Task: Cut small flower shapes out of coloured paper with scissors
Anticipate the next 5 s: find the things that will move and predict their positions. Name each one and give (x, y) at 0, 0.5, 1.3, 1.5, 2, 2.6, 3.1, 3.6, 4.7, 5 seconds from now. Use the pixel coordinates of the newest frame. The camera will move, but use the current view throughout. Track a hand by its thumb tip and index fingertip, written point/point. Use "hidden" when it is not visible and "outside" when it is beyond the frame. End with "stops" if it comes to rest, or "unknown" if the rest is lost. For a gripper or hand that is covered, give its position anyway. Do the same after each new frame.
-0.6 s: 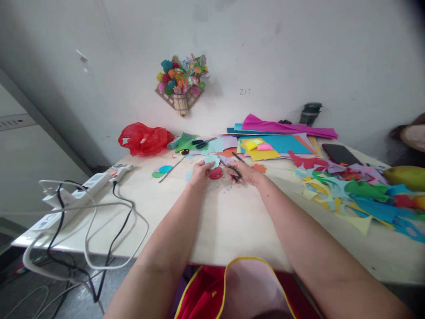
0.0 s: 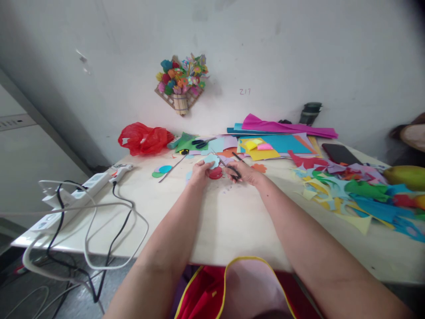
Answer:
black-handled scissors: (226, 167) (226, 167) (227, 168) (228, 167) (231, 158) (231, 157) (228, 160) (226, 166) stops
light blue paper cutout: (212, 161) (212, 160) (211, 160) (211, 160) (213, 160) (218, 163) (218, 169) (215, 166) stops
left hand: (216, 162)/(211, 160) (216, 161)/(211, 159) (215, 161)/(210, 160) (215, 161)/(210, 159) (218, 161)/(213, 160) (222, 165)/(217, 164) (223, 167)/(218, 167) (218, 161)/(213, 163) stops
right hand: (219, 171)/(227, 173) (219, 172)/(227, 173) (221, 173)/(230, 174) (221, 172)/(230, 174) (221, 167)/(227, 163) (223, 165)/(227, 159) (225, 169)/(225, 162) (219, 170)/(225, 170) stops

